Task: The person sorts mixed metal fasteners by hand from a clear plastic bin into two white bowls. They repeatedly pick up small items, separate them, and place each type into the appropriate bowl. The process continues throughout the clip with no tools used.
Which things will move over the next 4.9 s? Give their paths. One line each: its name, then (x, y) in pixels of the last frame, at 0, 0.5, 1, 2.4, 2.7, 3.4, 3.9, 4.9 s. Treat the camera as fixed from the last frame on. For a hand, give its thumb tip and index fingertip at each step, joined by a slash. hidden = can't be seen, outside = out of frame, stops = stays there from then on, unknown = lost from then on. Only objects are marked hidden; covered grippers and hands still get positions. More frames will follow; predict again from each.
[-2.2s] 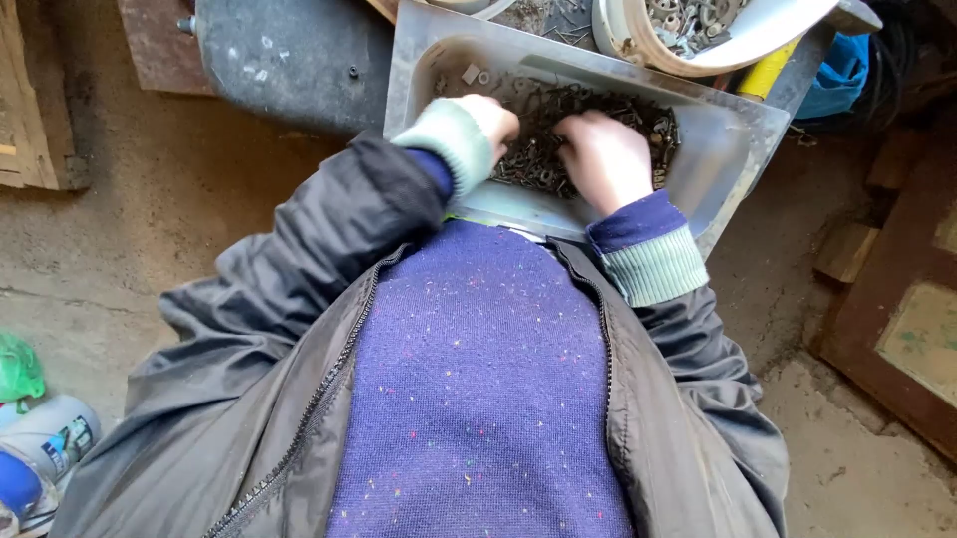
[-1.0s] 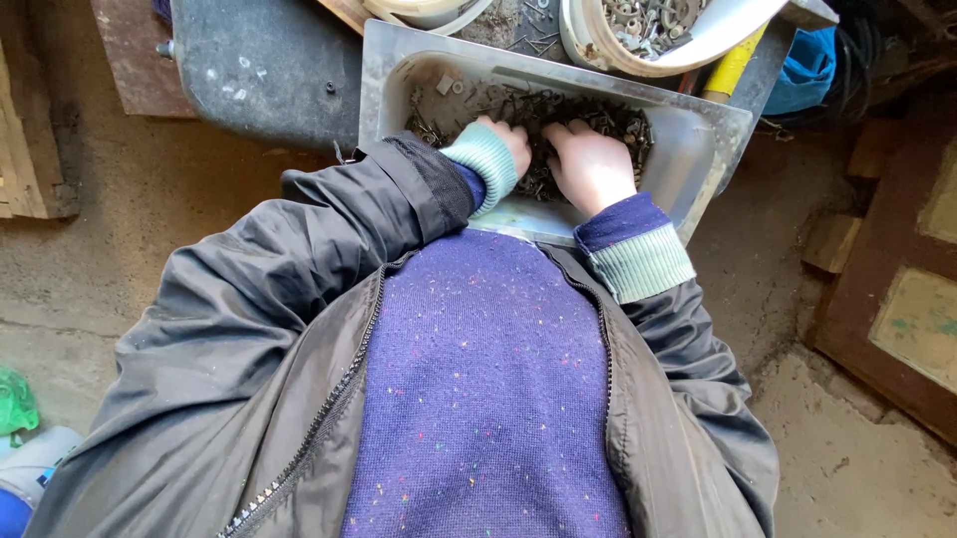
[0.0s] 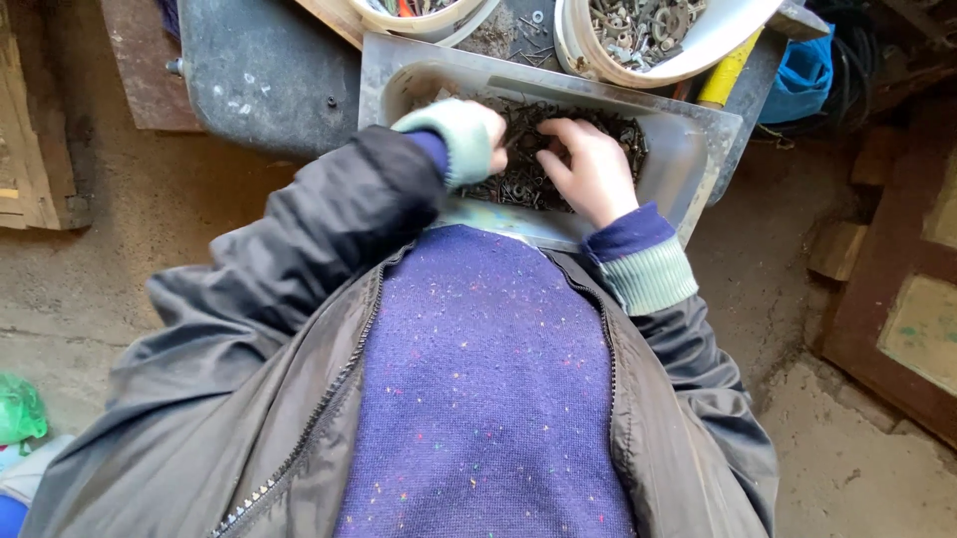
long dark screws: hidden (570, 115) outside hidden hidden hidden hidden hidden
left hand: (505, 152)/(483, 151) (548, 140)/(539, 140) outside (505, 157)/(526, 133) (541, 121)/(534, 124) (530, 136)/(532, 128) (526, 155)/(529, 130) outside
right hand: (545, 151)/(544, 129) (573, 127)/(575, 107) outside (571, 160)/(561, 129) (558, 160)/(555, 126) (550, 170)/(543, 148) (536, 152)/(538, 139) outside

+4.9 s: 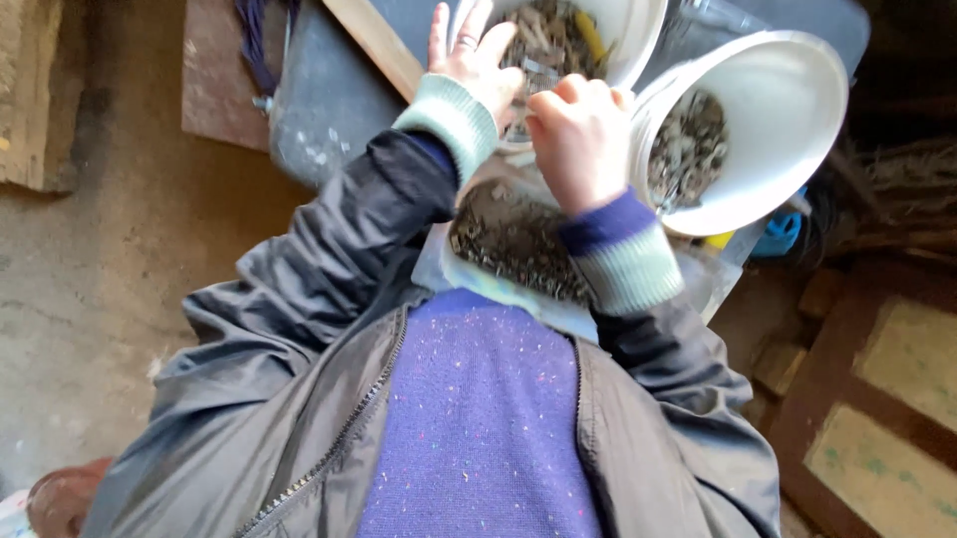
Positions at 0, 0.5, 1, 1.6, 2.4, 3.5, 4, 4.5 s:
left hand: (512, 114)/(507, 91) (537, 253)/(536, 245) (530, 245)/(532, 240) (628, 250)/(632, 237) (662, 202)/(667, 200) (540, 278)/(529, 264) (535, 286)/(533, 273) (602, 266)/(604, 255)
right hand: (542, 111)/(540, 121) (575, 277)/(575, 264) (565, 271)/(566, 260) (648, 253)/(655, 247) (696, 207)/(704, 211) (564, 287)/(561, 267) (576, 281)/(576, 276) (632, 274)/(634, 267)

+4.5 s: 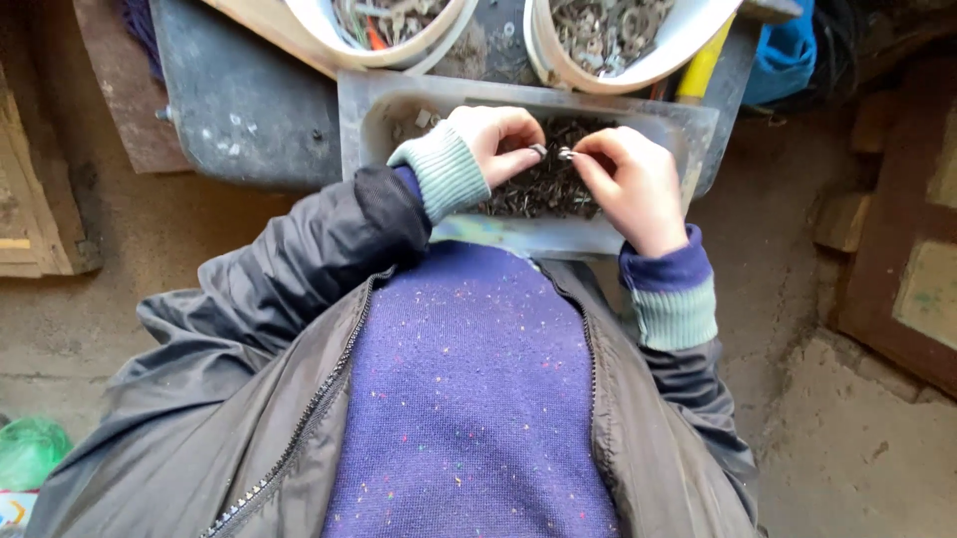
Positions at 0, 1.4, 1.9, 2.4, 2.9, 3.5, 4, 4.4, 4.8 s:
silver bolt: hidden hidden hidden hidden hidden hidden (576, 149) (591, 133) (626, 60)
small rusty nut: hidden hidden hidden hidden hidden hidden hidden (552, 127) (556, 65)
left hand: (540, 159)/(540, 146) (638, 48)/(639, 36) (522, 164)/(523, 159) (549, 150)/(572, 123) (566, 135)/(580, 124) (551, 144)/(559, 131) (537, 150)/(540, 140) (547, 133)/(559, 103) (557, 72)/(564, 37)
right hand: (578, 157)/(576, 148) (651, 53)/(664, 49) (585, 173)/(586, 159) (591, 142)/(595, 128) (590, 132)/(596, 127) (586, 144)/(593, 136) (587, 164)/(586, 159) (601, 152)/(596, 146) (629, 71)/(630, 66)

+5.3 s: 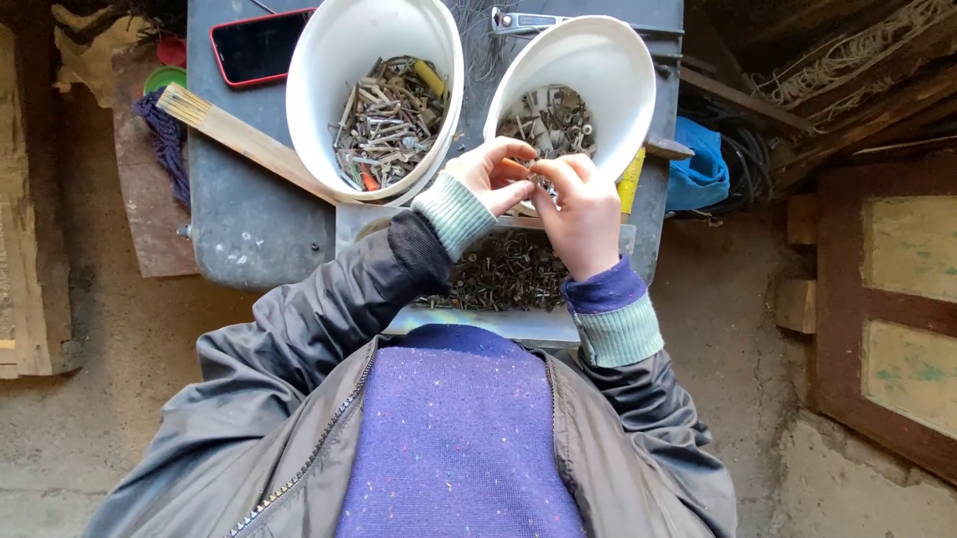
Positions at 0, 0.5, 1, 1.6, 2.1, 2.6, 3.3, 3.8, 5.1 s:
left hand: (533, 190)/(537, 156) (517, 192)/(527, 169) (480, 257)/(479, 242) (495, 256)/(491, 249) (485, 233)/(487, 224) (545, 165)/(530, 168) (544, 166)/(543, 153) (493, 245)/(486, 241) (508, 241)/(508, 233)
right hand: (529, 182)/(532, 168) (573, 199)/(566, 192) (533, 273)/(531, 261) (496, 268)/(498, 255) (492, 245)/(491, 240) (554, 178)/(559, 178) (560, 175)/(566, 169) (532, 271)/(532, 257) (520, 256)/(523, 241)

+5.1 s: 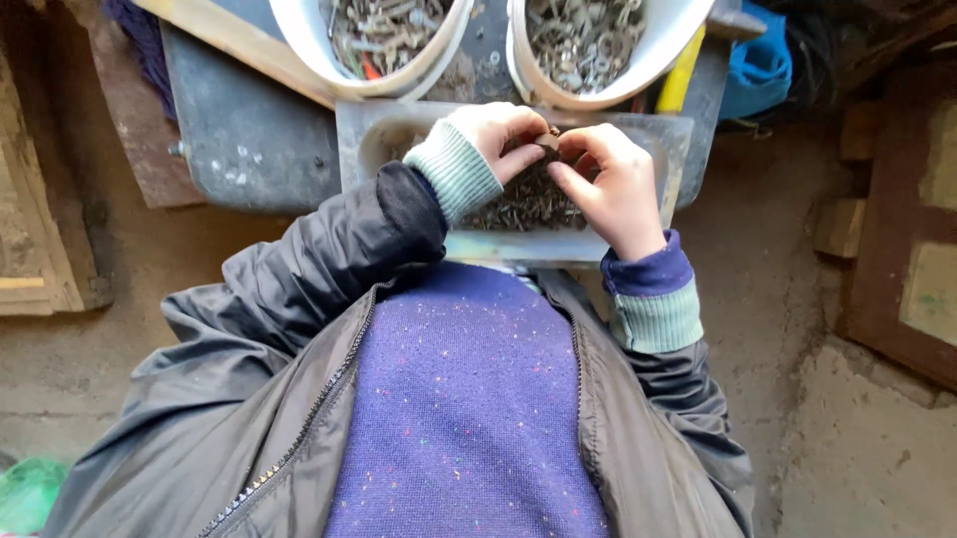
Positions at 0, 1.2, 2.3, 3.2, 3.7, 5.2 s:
left hand: (540, 148)/(540, 138) (579, 72)/(575, 63) (532, 170)/(533, 156) (564, 167)/(576, 146) (589, 94)/(581, 60) (526, 200)/(522, 183)
right hand: (555, 166)/(559, 146) (594, 76)/(605, 68) (558, 166)/(554, 152) (579, 159)/(582, 134) (599, 61)/(600, 51) (548, 205)/(553, 190)

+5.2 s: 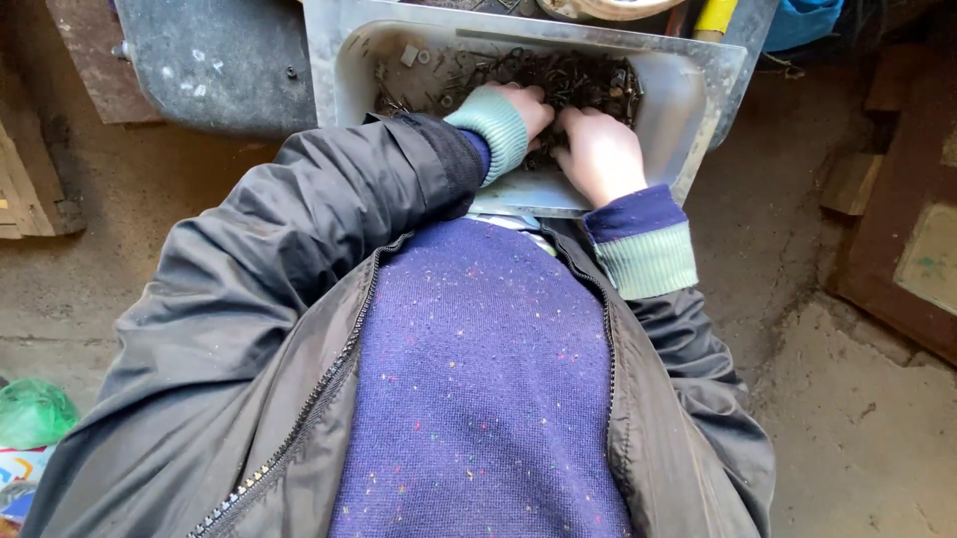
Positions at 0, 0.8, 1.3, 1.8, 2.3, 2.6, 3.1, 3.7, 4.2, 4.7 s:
brass-coloured screw: hidden (515, 53) outside hidden hidden hidden hidden hidden hidden hidden
left hand: (537, 143)/(534, 123) (505, 50)/(490, 36) outside outside (492, 128)/(488, 124) (504, 136)/(508, 127) (504, 129)/(506, 128) (504, 139)/(491, 135) (538, 117)/(527, 97) outside
right hand: (561, 150)/(568, 134) (530, 50)/(534, 43) outside outside (548, 134)/(540, 121) (545, 151)/(541, 128) (538, 158)/(536, 134) (536, 154)/(535, 143) (574, 101)/(574, 87) outside

